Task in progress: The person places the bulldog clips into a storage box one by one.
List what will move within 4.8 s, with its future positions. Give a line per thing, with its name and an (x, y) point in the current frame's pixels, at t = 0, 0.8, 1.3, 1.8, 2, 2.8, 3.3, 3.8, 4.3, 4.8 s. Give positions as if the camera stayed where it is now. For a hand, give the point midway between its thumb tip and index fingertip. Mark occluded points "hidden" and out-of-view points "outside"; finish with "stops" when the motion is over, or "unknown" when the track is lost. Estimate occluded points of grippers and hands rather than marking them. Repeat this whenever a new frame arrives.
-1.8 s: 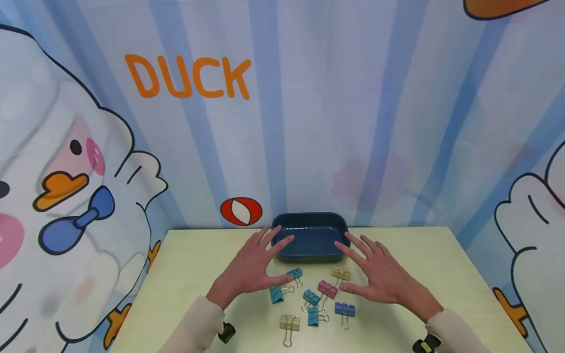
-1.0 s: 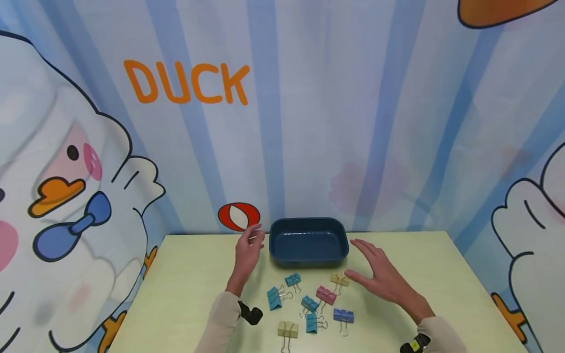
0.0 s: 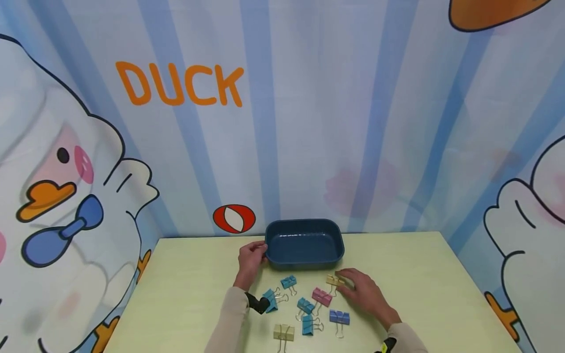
yellow binder clip: (335, 281) (335, 267) (323, 226) (312, 222) (310, 222) (313, 254) stops
right hand: (331, 272) (332, 261) (321, 225) (310, 219) (309, 219) (327, 238) (333, 296) (332, 307) stops

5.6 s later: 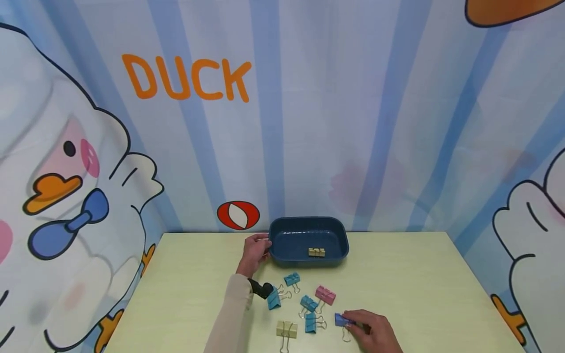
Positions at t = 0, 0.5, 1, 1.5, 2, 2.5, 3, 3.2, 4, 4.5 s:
blue binder clip: (343, 321) (343, 318) (342, 275) (323, 231) (314, 209) (310, 213) (303, 222) (288, 247) stops
right hand: (337, 309) (337, 306) (338, 268) (320, 229) (311, 208) (305, 212) (300, 213) (305, 226) (321, 281) (322, 283)

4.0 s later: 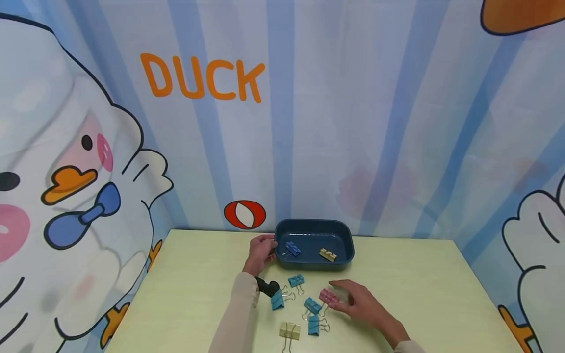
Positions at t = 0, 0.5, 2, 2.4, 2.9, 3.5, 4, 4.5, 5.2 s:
pink binder clip: (328, 297) (329, 297) (331, 300) (330, 300) (331, 299) (330, 273) (322, 230) (314, 212) (312, 255)
right hand: (325, 284) (326, 286) (328, 290) (328, 290) (328, 289) (327, 265) (320, 226) (312, 209) (309, 218)

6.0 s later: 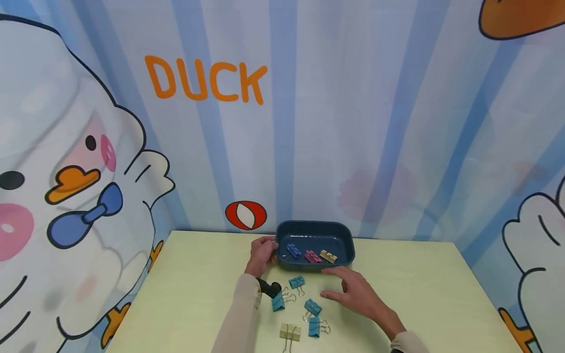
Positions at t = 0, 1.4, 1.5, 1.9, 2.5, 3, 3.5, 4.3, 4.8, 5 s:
teal binder clip: (314, 327) (315, 329) (315, 328) (316, 330) (319, 328) (323, 314) (326, 296) (331, 254) (326, 228) (324, 224)
right hand: (317, 273) (310, 322) (310, 322) (311, 322) (314, 322) (319, 308) (322, 292) (327, 254) (322, 228) (319, 223)

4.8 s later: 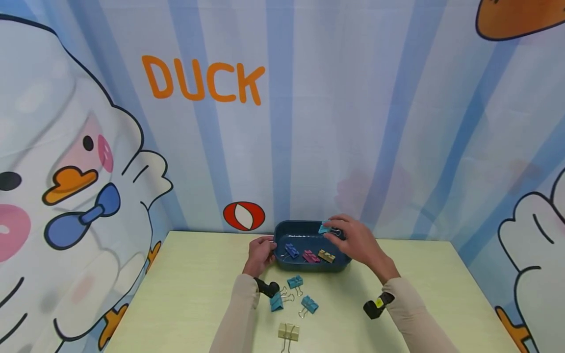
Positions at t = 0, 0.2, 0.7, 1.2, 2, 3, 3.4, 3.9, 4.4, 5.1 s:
teal binder clip: (324, 227) (321, 224) (321, 226) (311, 245) stops
teal binder clip: (310, 304) (310, 304) (310, 304) (310, 304) (310, 304) (310, 305) (314, 309) (324, 307) (328, 289) (327, 260)
right hand: (320, 228) (317, 223) (316, 224) (316, 225) (305, 268) (306, 295) (309, 299) (320, 296) (325, 280) (324, 255)

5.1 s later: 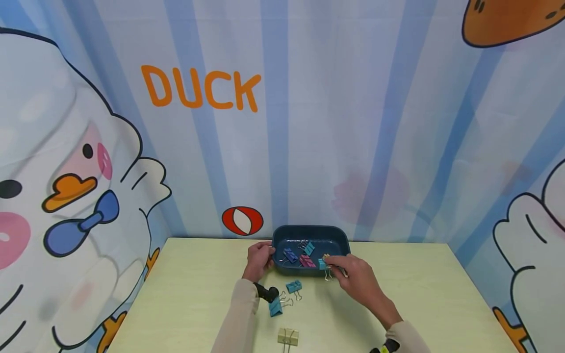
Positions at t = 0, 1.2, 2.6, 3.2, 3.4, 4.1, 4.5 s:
teal binder clip: (325, 264) (322, 228) (331, 246) stops
teal binder clip: (294, 286) (294, 286) (294, 286) (293, 288) (296, 290) (303, 299) (308, 303)
right hand: (323, 259) (317, 223) (296, 277) (291, 281) (292, 282) (298, 290) (303, 293)

